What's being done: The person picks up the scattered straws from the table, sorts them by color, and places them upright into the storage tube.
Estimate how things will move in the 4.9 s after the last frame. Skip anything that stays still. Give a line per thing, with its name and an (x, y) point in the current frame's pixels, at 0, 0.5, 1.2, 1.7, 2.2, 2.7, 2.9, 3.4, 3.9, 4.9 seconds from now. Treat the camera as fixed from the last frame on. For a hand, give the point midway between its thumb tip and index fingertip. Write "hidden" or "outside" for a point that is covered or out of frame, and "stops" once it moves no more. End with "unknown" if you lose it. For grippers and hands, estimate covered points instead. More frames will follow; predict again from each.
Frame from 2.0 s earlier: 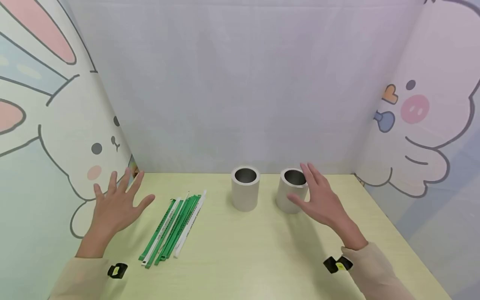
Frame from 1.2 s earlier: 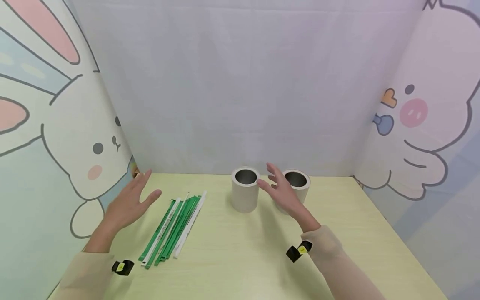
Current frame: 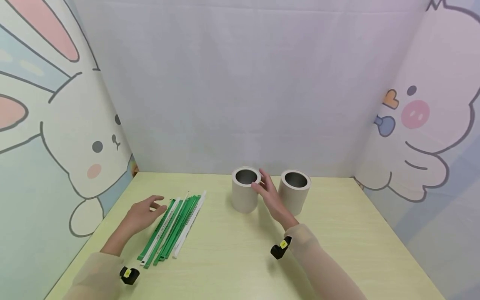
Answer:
green wrapped straw: (156, 229) (156, 229) (156, 229) (156, 229) (154, 228) (156, 218) (158, 211) (181, 186) (209, 167) (244, 155)
left hand: (161, 206) (157, 218) (156, 225) (156, 224) (155, 222) (155, 213) (157, 206) (176, 183) (206, 162) (242, 149)

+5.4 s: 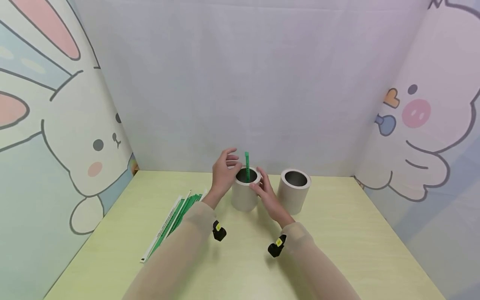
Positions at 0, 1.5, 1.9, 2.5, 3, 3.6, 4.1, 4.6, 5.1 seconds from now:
green wrapped straw: (166, 230) (166, 230) (166, 230) (166, 231) (166, 231) (167, 228) (169, 219) (180, 199) (199, 181)
left hand: (238, 156) (172, 204) (172, 213) (172, 216) (171, 216) (173, 217) (175, 203) (181, 184) (197, 167)

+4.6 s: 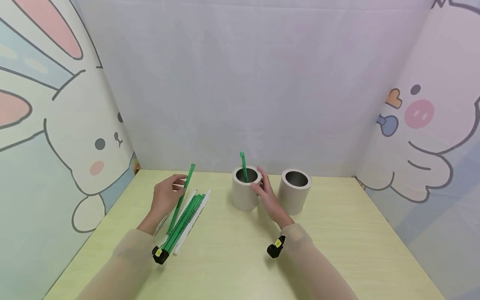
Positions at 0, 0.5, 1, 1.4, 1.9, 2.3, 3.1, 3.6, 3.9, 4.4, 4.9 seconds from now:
green wrapped straw: (181, 198) (199, 180) (216, 163) (231, 150) (239, 145) (241, 157) (242, 166) stops
left hand: (182, 183) (198, 167) (214, 149) (228, 136) (236, 131) (236, 144) (220, 152) (198, 170) (191, 186) (190, 208) (191, 214)

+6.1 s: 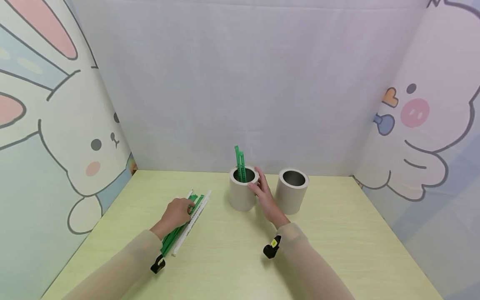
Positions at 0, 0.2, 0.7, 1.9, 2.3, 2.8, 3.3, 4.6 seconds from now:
green wrapped straw: (185, 223) (185, 222) (190, 209) (221, 152) (226, 140) (236, 151) (241, 167) hidden
left hand: (189, 214) (190, 213) (193, 197) (219, 143) (224, 133) (234, 143) (231, 153) (189, 199)

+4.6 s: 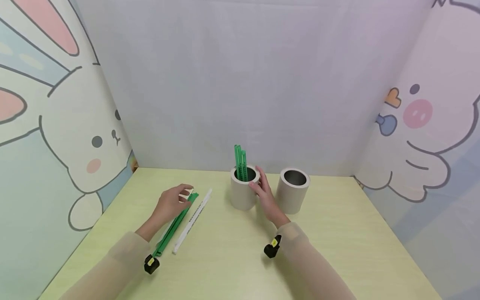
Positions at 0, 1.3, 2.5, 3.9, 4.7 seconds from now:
green wrapped straw: (179, 223) (182, 224) (197, 192) (230, 138) (241, 166)
left hand: (189, 197) (185, 214) (198, 182) (228, 130) (230, 153)

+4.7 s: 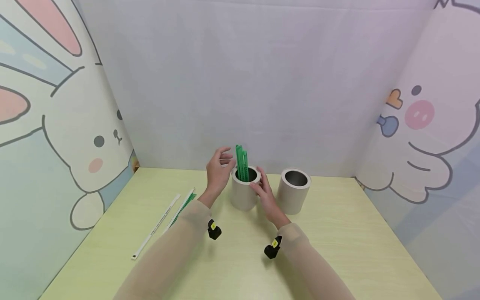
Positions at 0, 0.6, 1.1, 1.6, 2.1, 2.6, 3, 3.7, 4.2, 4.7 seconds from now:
green wrapped straw: hidden (177, 223) (177, 223) (177, 223) (177, 224) (179, 225) (183, 215) (201, 187) (215, 164) (224, 139)
left hand: (232, 153) (207, 159) (192, 180) (184, 208) (182, 217) (183, 216) (186, 206) (200, 177) (213, 154) (221, 133)

